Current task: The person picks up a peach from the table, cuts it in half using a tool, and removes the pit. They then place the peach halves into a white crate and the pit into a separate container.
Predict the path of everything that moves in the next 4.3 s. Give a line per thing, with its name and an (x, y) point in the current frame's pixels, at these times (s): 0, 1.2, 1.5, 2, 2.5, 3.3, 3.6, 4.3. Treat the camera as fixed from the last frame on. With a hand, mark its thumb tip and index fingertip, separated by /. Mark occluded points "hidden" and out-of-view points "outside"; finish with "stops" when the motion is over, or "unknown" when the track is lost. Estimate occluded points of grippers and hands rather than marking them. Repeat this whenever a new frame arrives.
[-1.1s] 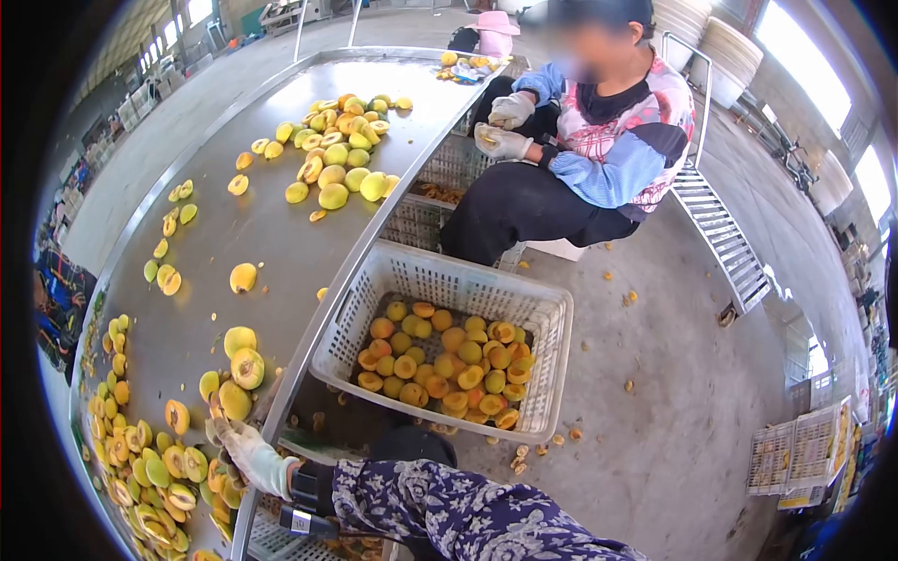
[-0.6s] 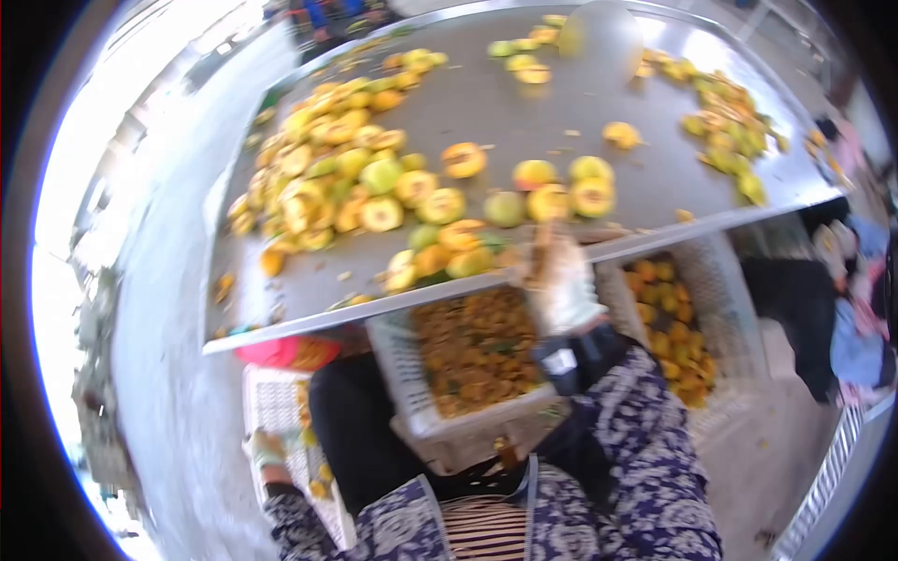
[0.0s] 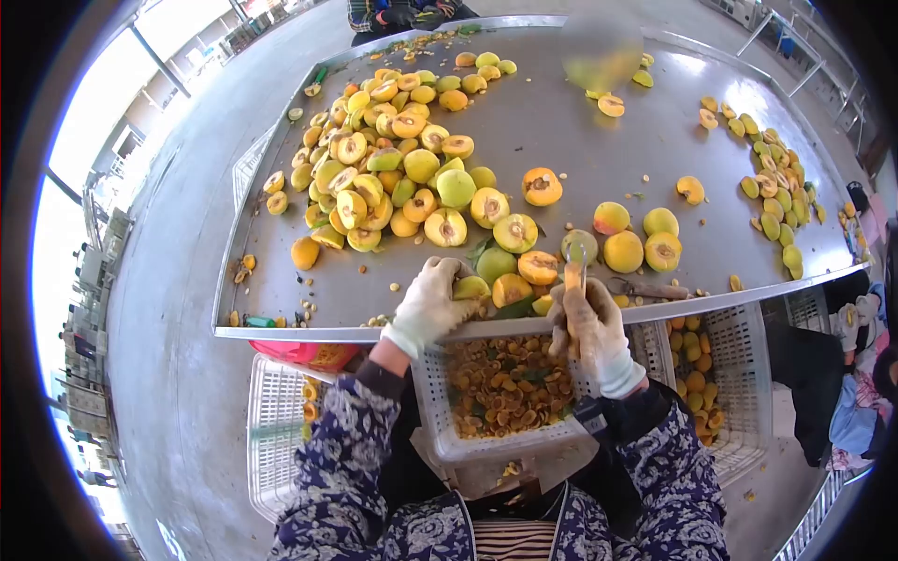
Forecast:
wooden-handled pitting knife: (574, 280) (496, 290) (509, 284) (507, 290) (510, 311) (513, 315) (520, 315) (510, 305)
yellow-green peach half: (471, 290) (481, 266) (493, 261) (498, 253) (493, 272) (485, 271) (492, 270) (493, 252)
left hand: (475, 298)/(462, 265) (461, 247)/(481, 239) (485, 254)/(495, 239) (489, 271)/(494, 233) (492, 286)/(496, 242) (489, 285)/(502, 247) (498, 285)/(511, 246) (486, 274)/(502, 239)
right hand: (575, 288)/(560, 296) (494, 319)/(505, 303) (500, 308)/(511, 308) (513, 291)/(498, 328) (505, 323)/(503, 344) (509, 333)/(504, 358) (512, 334)/(508, 352) (499, 332)/(503, 322)

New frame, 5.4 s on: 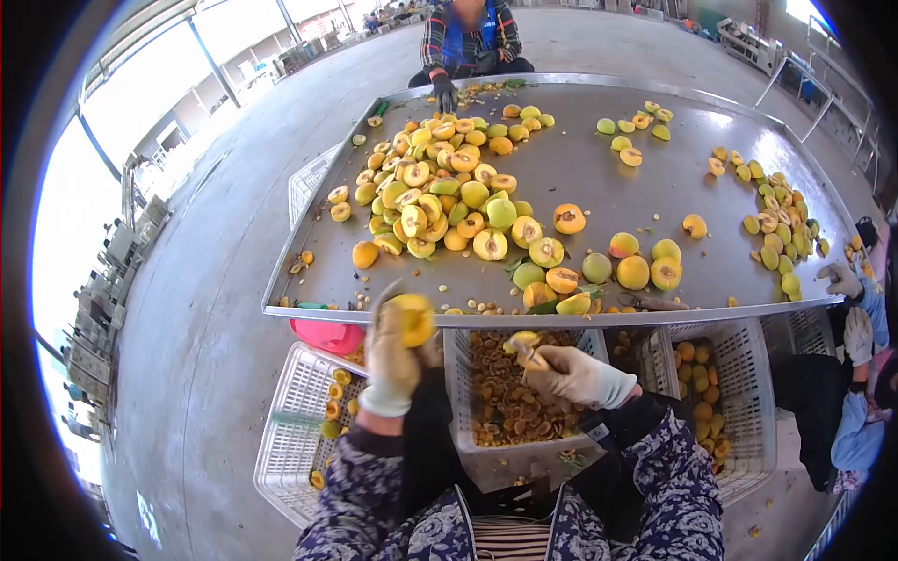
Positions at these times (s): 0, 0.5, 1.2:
wooden-handled pitting knife: (530, 359) (532, 344) (541, 284)
yellow-green peach half: (411, 318) (319, 407) hidden
yellow peach half: (490, 244) (490, 241) (526, 282)
left hand: (392, 310)/(406, 293) (496, 247)/(476, 234) (501, 254)/(526, 248)
right hand: (528, 380)/(533, 380) (536, 363)/(542, 350) (535, 299)/(540, 301)

